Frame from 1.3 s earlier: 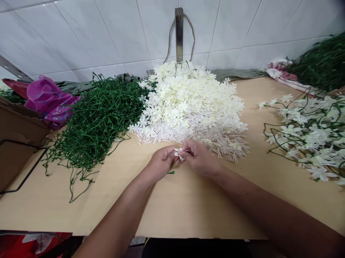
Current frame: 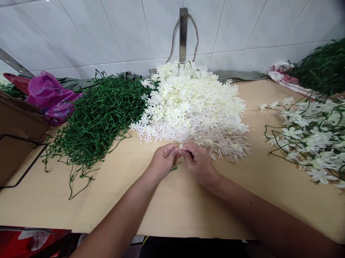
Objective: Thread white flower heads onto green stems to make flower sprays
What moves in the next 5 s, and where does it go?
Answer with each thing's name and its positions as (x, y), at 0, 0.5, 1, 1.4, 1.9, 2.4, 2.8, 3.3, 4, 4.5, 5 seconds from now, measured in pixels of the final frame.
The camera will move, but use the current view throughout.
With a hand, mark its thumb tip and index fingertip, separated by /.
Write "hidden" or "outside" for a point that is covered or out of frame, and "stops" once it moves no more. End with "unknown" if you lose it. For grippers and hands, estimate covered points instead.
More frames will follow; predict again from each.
green plastic stem: (174, 168) (168, 170) (168, 174) (172, 174) (177, 172) (173, 173) (171, 173) (171, 173) (173, 170) (164, 164) (169, 162)
small white flower head: (181, 147) (180, 147) (182, 147) (181, 149) (181, 147) (184, 146) (185, 148) (185, 149) (182, 148) (170, 140) (173, 141)
left hand: (180, 149)/(177, 158) (181, 148)/(179, 159) (183, 151)/(179, 161) (184, 151)/(176, 162) (185, 151)/(176, 162) (183, 149)/(175, 161) (183, 151)/(174, 161) (184, 150)/(175, 161) (184, 149)/(177, 160) (171, 144)/(173, 148) (173, 141)/(173, 136)
right hand: (182, 150)/(187, 159) (181, 149)/(183, 158) (183, 149)/(186, 158) (181, 152)/(186, 160) (183, 150)/(190, 158) (182, 150)/(184, 150) (184, 153)/(185, 150) (184, 154)/(185, 150) (181, 151)/(185, 154) (211, 143)/(211, 140) (202, 140)/(200, 139)

